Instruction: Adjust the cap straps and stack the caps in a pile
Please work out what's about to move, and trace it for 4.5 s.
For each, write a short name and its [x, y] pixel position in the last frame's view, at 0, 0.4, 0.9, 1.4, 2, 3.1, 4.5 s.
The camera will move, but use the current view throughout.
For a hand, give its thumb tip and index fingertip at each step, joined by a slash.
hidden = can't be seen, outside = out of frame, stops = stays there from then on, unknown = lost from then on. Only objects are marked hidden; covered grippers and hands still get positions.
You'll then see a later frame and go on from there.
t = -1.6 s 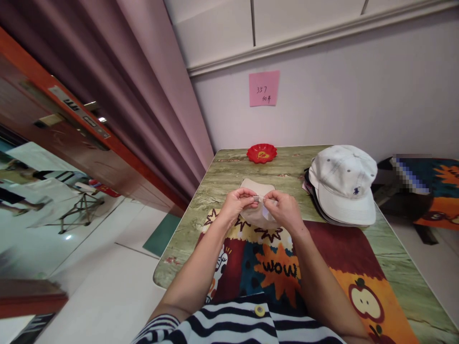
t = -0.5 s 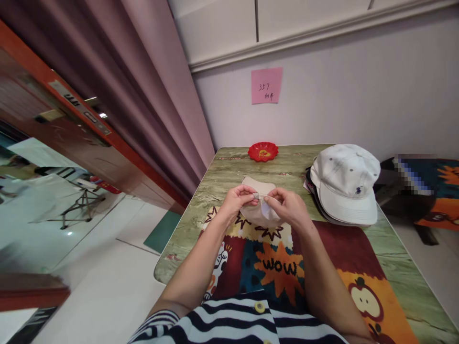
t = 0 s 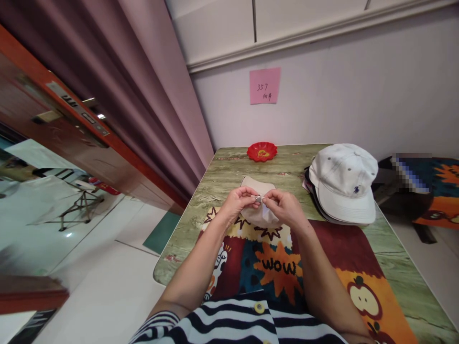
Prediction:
left hand: [259, 200]/[257, 196] [259, 200]/[256, 197] [260, 201]/[257, 198] [258, 197]/[254, 196] [252, 197]/[252, 198] [250, 197]/[247, 200] [250, 206]/[256, 194]
right hand: [264, 200]/[265, 204] [268, 202]/[270, 207] [266, 202]/[266, 207] [262, 205]/[265, 209] [272, 201]/[269, 203] [265, 200]/[268, 205] [289, 212]/[283, 199]

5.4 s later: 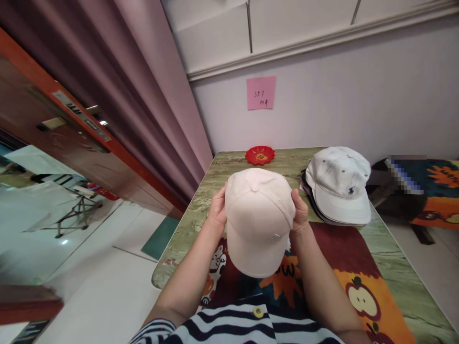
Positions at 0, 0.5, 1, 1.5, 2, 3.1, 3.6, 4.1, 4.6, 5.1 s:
beige baseball cap: [258, 218] [267, 216] [258, 215] [279, 191] [345, 163] [338, 181] [337, 182] [336, 183] [335, 185] [334, 179]
left hand: [230, 181]/[242, 181] [224, 186]/[242, 182] [228, 196]/[243, 188] [237, 211]/[247, 210] [251, 234]/[254, 232] stops
right hand: [293, 186]/[268, 188] [306, 185]/[273, 178] [292, 213]/[270, 215] [311, 213]/[313, 203] [374, 196]/[376, 187] [359, 194]/[397, 189] [324, 163]/[348, 152] unknown

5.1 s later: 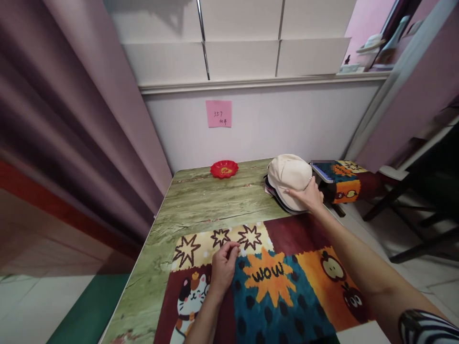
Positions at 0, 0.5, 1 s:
right hand: [287, 189]/[312, 176] [294, 190]/[309, 182] [311, 196]/[314, 201]

